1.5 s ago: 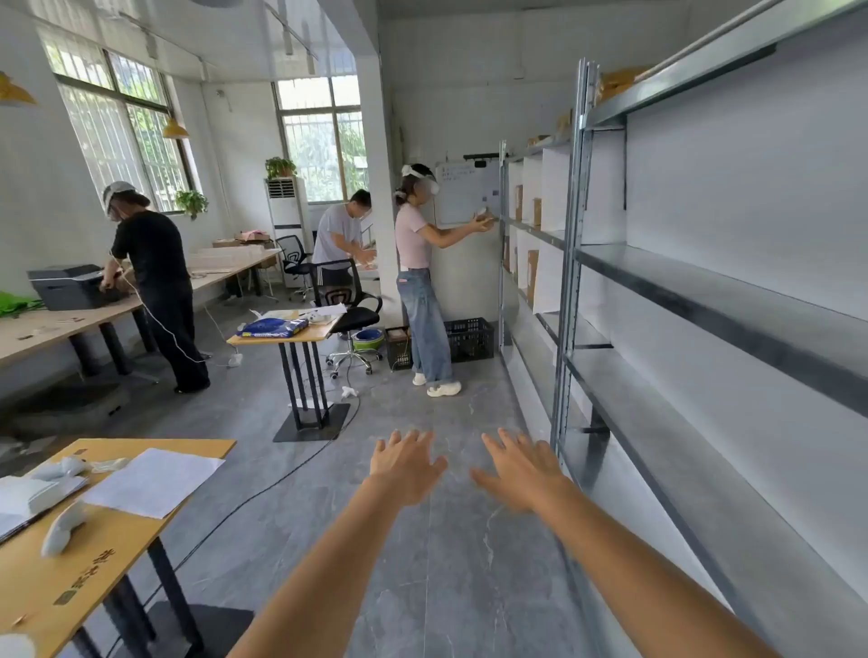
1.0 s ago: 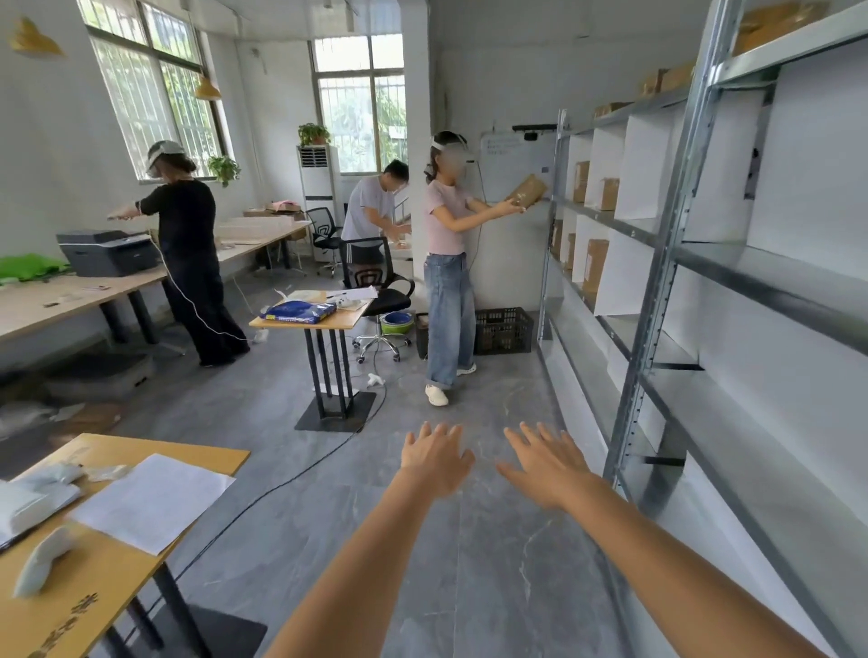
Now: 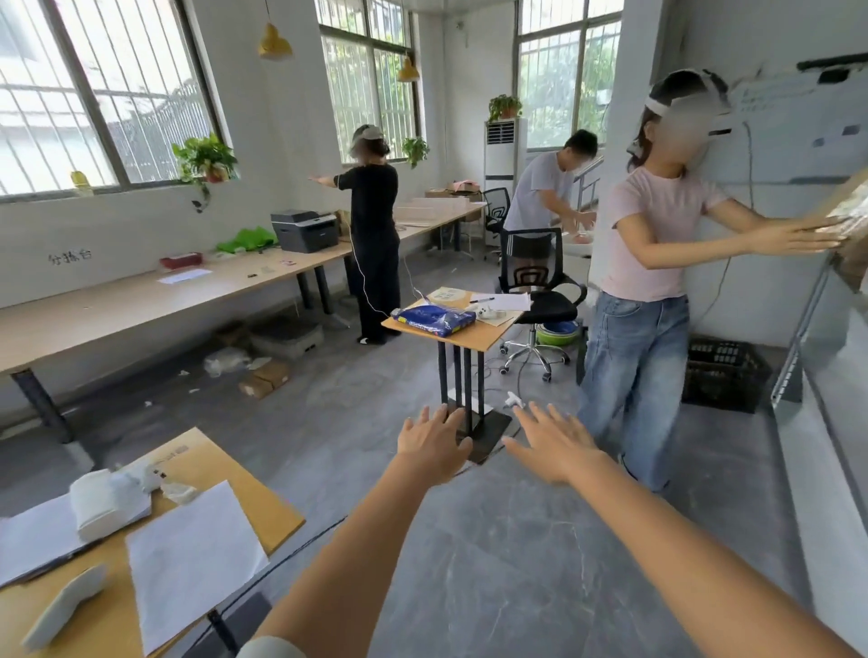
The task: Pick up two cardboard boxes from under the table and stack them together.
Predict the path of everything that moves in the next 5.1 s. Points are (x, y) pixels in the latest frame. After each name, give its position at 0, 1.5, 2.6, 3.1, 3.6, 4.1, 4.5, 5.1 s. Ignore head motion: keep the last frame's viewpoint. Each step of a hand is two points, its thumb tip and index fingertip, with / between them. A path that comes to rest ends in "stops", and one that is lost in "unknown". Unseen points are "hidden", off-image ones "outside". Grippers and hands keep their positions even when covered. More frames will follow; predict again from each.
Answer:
left hand: (470, 433)/(461, 404) (345, 286)/(335, 284) (273, 264)/(265, 265) (245, 269)/(238, 271) (231, 290)/(225, 293) (247, 356)/(241, 360) (249, 378)/(244, 383) (247, 370)/(245, 377)
right hand: (502, 435)/(515, 400) (364, 282)/(361, 274) (286, 263)/(284, 260) (257, 265)/(254, 262) (238, 287)/(237, 287) (251, 354)/(251, 355) (257, 377)/(257, 376) (254, 368)/(257, 367)

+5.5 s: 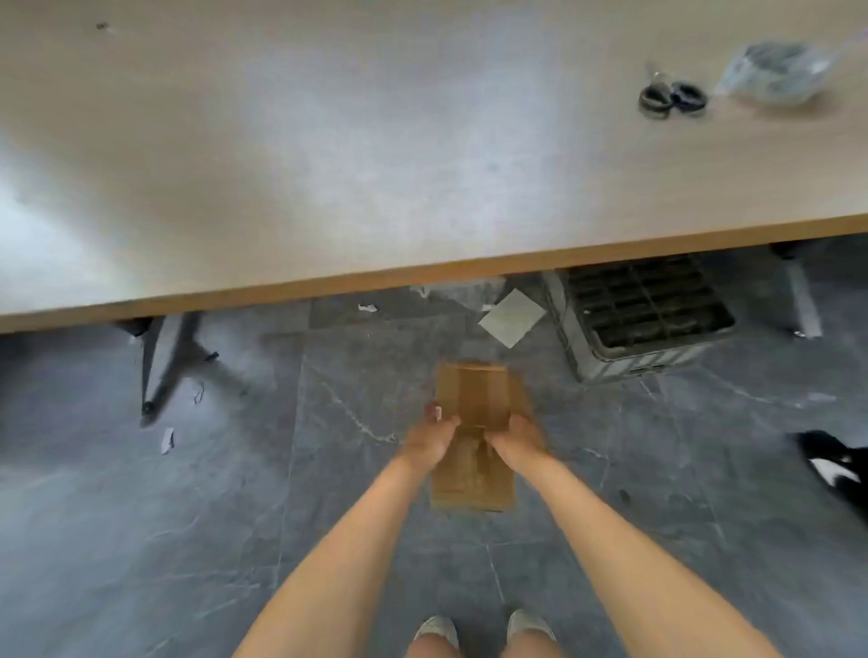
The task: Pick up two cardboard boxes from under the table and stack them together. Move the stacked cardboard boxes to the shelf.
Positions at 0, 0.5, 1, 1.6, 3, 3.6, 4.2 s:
narrow taped cardboard box: (473, 436) (627, 508) hidden hidden hidden hidden hidden
left hand: (460, 416)/(440, 406) (633, 476)/(571, 430) unknown
right hand: (482, 430)/(496, 422) (751, 514)/(763, 478) unknown

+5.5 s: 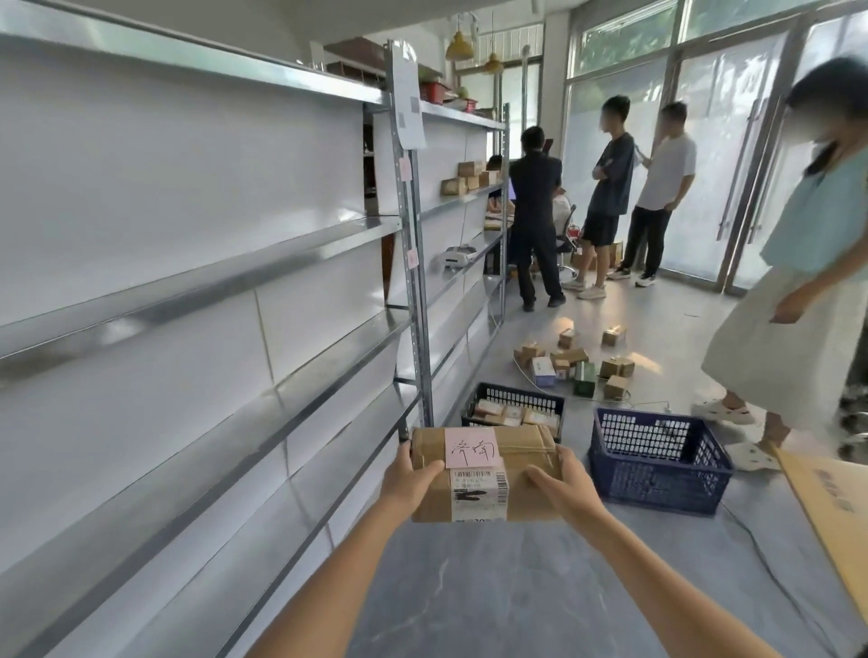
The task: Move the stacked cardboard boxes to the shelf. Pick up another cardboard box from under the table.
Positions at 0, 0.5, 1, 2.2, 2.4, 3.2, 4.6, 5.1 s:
narrow taped cardboard box: (484, 472) (512, 340) (477, 258) (378, 206) (379, 205) (396, 199) hidden hidden
left hand: (443, 461)/(425, 445) (483, 333)/(473, 329) (455, 253)/(447, 257) (367, 218)/(345, 209) (368, 219)/(345, 209) (380, 235)/(357, 227) outside unknown
right hand: (525, 470)/(541, 454) (537, 339)/(548, 334) (498, 256)/(506, 257) (386, 216)/(380, 204) (388, 217)/(383, 201) (402, 231)/(390, 216) outside unknown

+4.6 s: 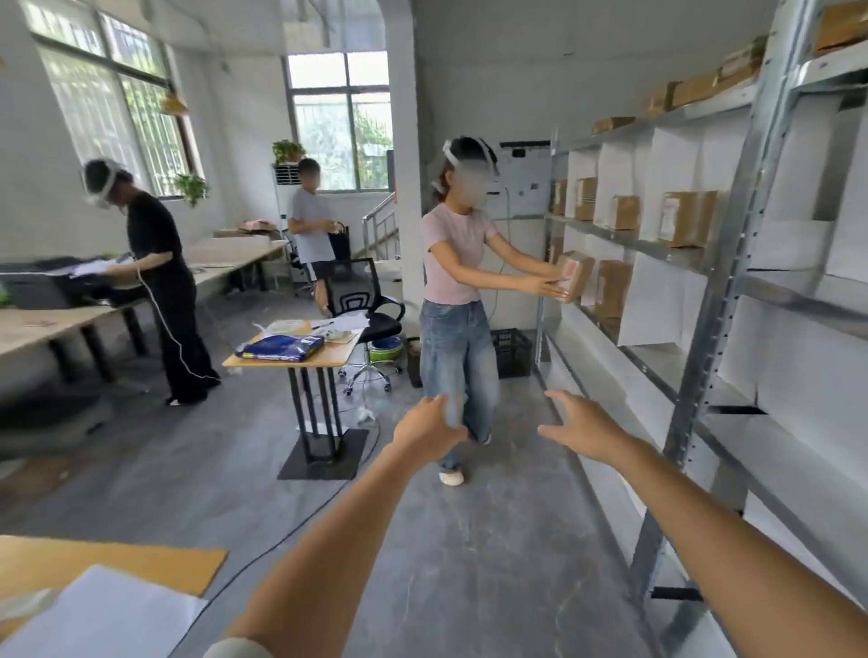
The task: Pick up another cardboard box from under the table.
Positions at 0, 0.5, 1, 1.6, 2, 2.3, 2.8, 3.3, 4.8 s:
left hand: (466, 427)/(450, 398) (349, 364)/(337, 348) (279, 339)/(266, 331) (217, 317)/(198, 313) (159, 321)/(138, 319) (114, 318)/(94, 317) (62, 323)/(40, 326) (13, 333)/outside (29, 476)/(13, 487)
right hand: (536, 429)/(547, 390) (382, 361)/(386, 341) (301, 337)/(305, 325) (238, 311)/(233, 302) (180, 317)/(174, 309) (136, 312)/(129, 305) (81, 320)/(73, 316) (35, 326)/(28, 325) (41, 463)/(43, 460)

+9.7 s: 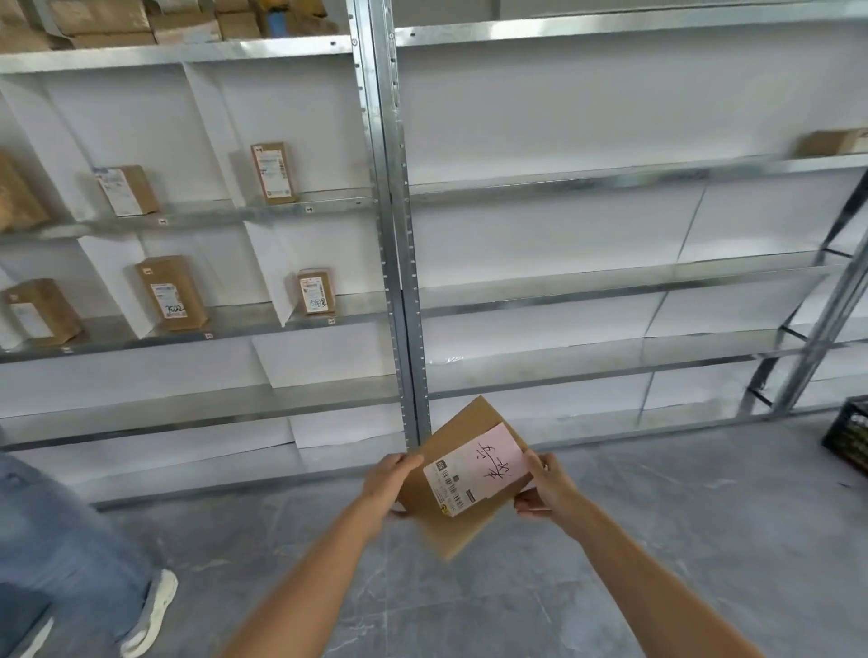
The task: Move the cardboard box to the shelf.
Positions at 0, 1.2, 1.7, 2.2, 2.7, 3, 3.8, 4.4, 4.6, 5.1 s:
wide cardboard box with pink note: (467, 475) (608, 339) (740, 305) (834, 293) outside outside outside (840, 233) (829, 235) (825, 232)
left hand: (423, 456)/(414, 462) (599, 313)/(595, 297) (732, 274)/(716, 273) (824, 266)/(827, 259) outside outside outside (816, 222)/(800, 226) (807, 227)/(796, 233) (813, 228)/(795, 231)
right hand: (523, 451)/(525, 466) (633, 350)/(648, 350) (764, 297)/(788, 293) (862, 287)/outside outside outside outside (864, 231)/(859, 228) (847, 229)/(839, 227) (837, 227)/(834, 228)

